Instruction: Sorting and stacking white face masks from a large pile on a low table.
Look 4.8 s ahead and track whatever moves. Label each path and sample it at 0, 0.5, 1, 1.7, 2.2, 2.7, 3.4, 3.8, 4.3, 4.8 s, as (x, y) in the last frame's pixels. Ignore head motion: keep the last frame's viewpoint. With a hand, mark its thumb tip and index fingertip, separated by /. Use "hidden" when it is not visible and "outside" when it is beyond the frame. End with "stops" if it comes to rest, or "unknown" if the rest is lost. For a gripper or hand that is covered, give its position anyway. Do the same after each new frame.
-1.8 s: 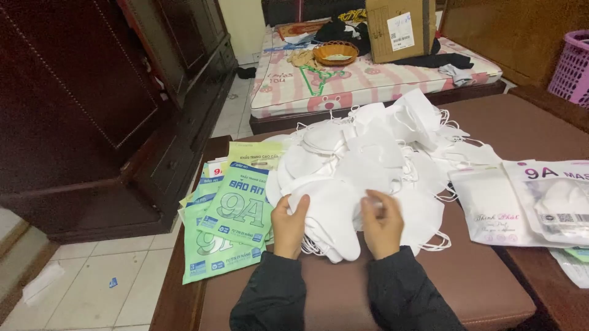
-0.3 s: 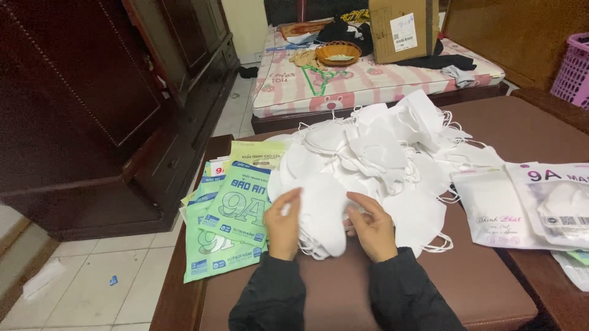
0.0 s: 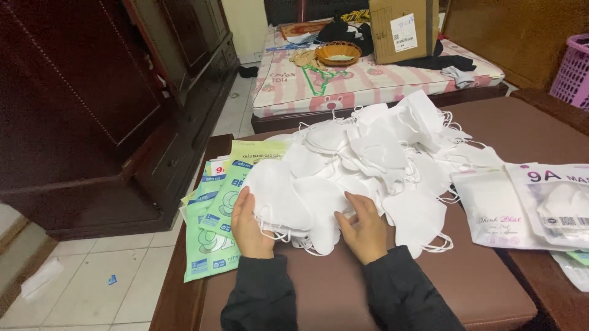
stack of white face masks: (279, 198) (281, 201) (282, 199) (320, 223) (322, 221) (315, 218) (309, 216) (317, 219) (315, 212) (323, 223)
white face mask: hidden hidden hidden hidden hidden hidden (341, 212) (344, 236) (331, 216) (334, 211)
left hand: (250, 196)/(246, 188) (254, 195)/(251, 187) (253, 194)/(250, 187) (288, 189)/(295, 186) (291, 195)/(294, 192) (283, 194)/(287, 193) (281, 192)/(283, 187) (290, 192)/(295, 188) (309, 200)/(303, 179) (323, 211)/(316, 190)
right hand: (338, 215)/(346, 195) (335, 212)/(341, 198) (347, 200)/(350, 196) (361, 199)/(360, 195) (356, 202)/(357, 198) (348, 207)/(351, 210) (366, 198)/(366, 203) (350, 207)/(356, 206) (356, 209)/(357, 191) (359, 204)/(357, 210)

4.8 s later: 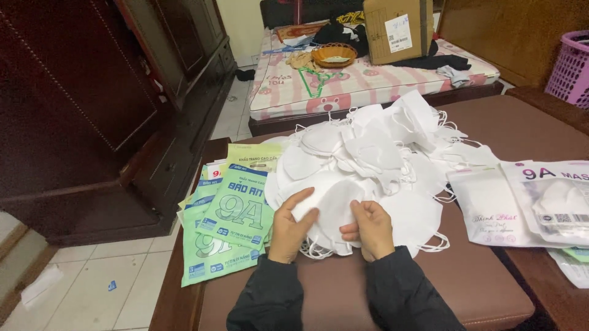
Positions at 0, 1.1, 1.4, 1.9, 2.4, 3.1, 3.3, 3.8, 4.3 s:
stack of white face masks: (320, 223) (270, 196) (272, 197) (264, 192) (314, 220) (294, 202) (294, 204) (285, 200) (272, 197)
white face mask: hidden (318, 211) (318, 211) (334, 196) (317, 215) hidden hidden hidden hidden
white face mask: (415, 217) (415, 217) (415, 217) (415, 217) (415, 217) (415, 217) (408, 219) (371, 194) (349, 206)
left hand: (320, 211)/(313, 191) (239, 195)/(247, 192) (244, 194)/(253, 193) (243, 192)/(250, 191) (305, 199)/(308, 205) (273, 193)/(272, 193) (272, 195)/(272, 195) (267, 194)/(265, 194) (256, 191)/(254, 191)
right hand: (356, 204)/(355, 210) (340, 211)/(347, 199) (324, 214)/(341, 187) (361, 189)/(363, 185) (345, 199)/(346, 196) (408, 202)/(418, 194) (411, 221)/(439, 200) (362, 205)/(380, 187) (365, 210)/(389, 188)

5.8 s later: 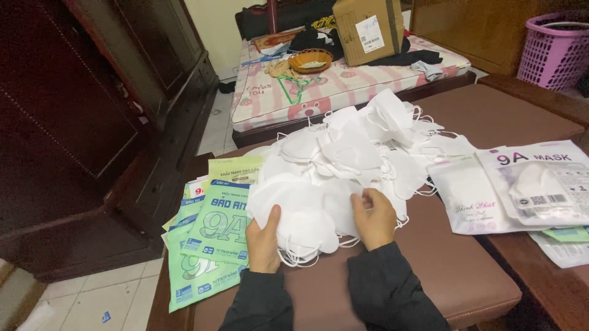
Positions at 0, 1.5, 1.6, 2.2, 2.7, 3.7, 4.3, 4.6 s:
stack of white face masks: (293, 216) (268, 207) (269, 207) (275, 207) (273, 211) (293, 221) (292, 217) (301, 238)
white face mask: hidden (351, 152) (354, 154) (342, 187) (325, 280) (316, 259) (316, 265) (303, 238)
left hand: (276, 208)/(272, 206) (249, 210)/(249, 201) (249, 211)/(249, 202) (255, 211)/(256, 201) (254, 205)/(247, 203) (303, 225)/(305, 208) (317, 237)/(314, 228) (284, 213)/(284, 210)
right hand: (354, 197)/(362, 194) (325, 178)/(331, 157) (336, 174)/(340, 157) (392, 169)/(392, 163) (331, 206)/(344, 213) (315, 213)/(321, 190) (316, 210)/(324, 183) (314, 221)/(319, 195)

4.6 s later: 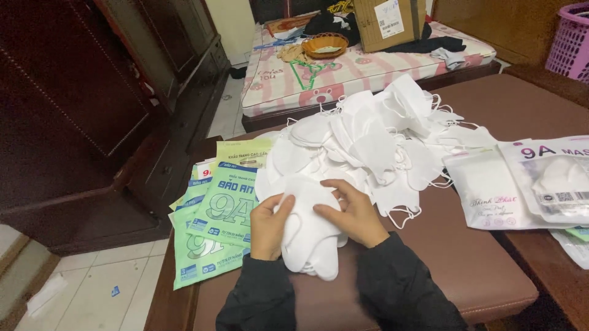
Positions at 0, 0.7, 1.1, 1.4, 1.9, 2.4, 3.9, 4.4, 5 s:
stack of white face masks: (306, 225) (302, 221) (296, 208) (256, 195) (256, 194) (265, 196) (288, 206) (258, 195) (258, 198)
white face mask: hidden hidden hidden (309, 196) (312, 198) (328, 180) (304, 204) hidden hidden
left hand: (289, 200)/(290, 197) (290, 198)/(265, 172) (288, 203)/(289, 193) (243, 195)/(239, 186) (245, 194)/(239, 185) (266, 190)/(265, 186) (275, 193)/(277, 192) (244, 193)/(241, 191) (242, 194)/(239, 192)
right hand: (320, 209)/(326, 183) (310, 208)/(316, 179) (334, 186)/(336, 167) (311, 211)/(316, 188) (322, 202)/(325, 191) (353, 174)/(353, 174) (333, 180)/(334, 180) (313, 205)/(319, 182) (316, 204)/(317, 195)

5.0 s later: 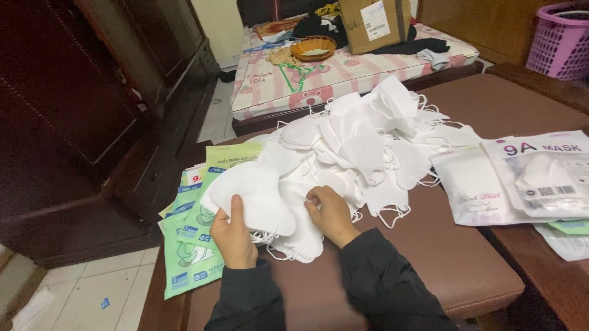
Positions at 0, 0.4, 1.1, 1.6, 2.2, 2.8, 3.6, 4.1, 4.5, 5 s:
stack of white face masks: (250, 200) (249, 200) (259, 202) (250, 201) (270, 208) (248, 202) (278, 209) (239, 204) (246, 205) (245, 204)
white face mask: (299, 207) (315, 187) (272, 203) hidden hidden hidden hidden hidden hidden hidden
white face mask: hidden hidden (309, 213) (302, 210) (296, 201) hidden hidden hidden hidden hidden
white face mask: hidden hidden hidden hidden hidden hidden hidden (295, 204) (296, 206) (295, 193)
left hand: (235, 197)/(232, 195) (232, 197)/(228, 196) (248, 196)/(243, 194) (233, 198)/(228, 196) (263, 201)/(257, 188) (226, 198)/(223, 196) (253, 195)/(257, 194) (206, 203)/(208, 201) (219, 200)/(218, 199) (220, 199)/(215, 198)
right hand: (310, 205)/(310, 196) (344, 178)/(344, 173) (315, 187)/(318, 180) (311, 205)/(311, 197) (326, 181)/(327, 177) (300, 216)/(304, 190) (325, 182)/(325, 181) (297, 211)/(304, 179) (301, 206)/(301, 186) (314, 182)/(313, 177)

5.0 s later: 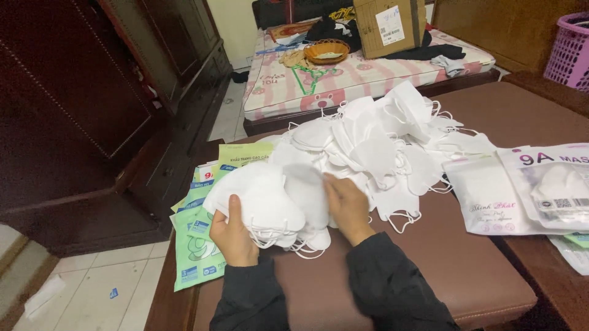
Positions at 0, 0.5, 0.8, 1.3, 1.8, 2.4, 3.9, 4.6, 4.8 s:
stack of white face masks: (256, 202) (291, 216) (291, 214) (278, 201) (299, 217) (288, 207) (289, 205) (294, 203) (296, 206)
white face mask: (306, 193) (298, 209) (296, 207) (308, 189) (304, 214) hidden hidden hidden hidden
white face mask: hidden hidden hidden hidden (376, 156) (376, 156) (376, 154) (319, 190) (304, 200)
left hand: (232, 196)/(227, 195) (284, 199)/(276, 193) (271, 192)/(273, 188) (263, 194)/(250, 189) (273, 193)/(275, 187) (275, 205)/(277, 197) (275, 205)/(241, 181) (279, 199)/(281, 194) (277, 201)/(277, 193)
right hand: (326, 183)/(324, 178) (321, 189)/(319, 187) (321, 188)/(317, 187) (342, 177)/(342, 175) (317, 192)/(316, 189) (372, 184)/(369, 174) (369, 177)/(368, 167) (299, 218)/(297, 212) (341, 186)/(342, 175)

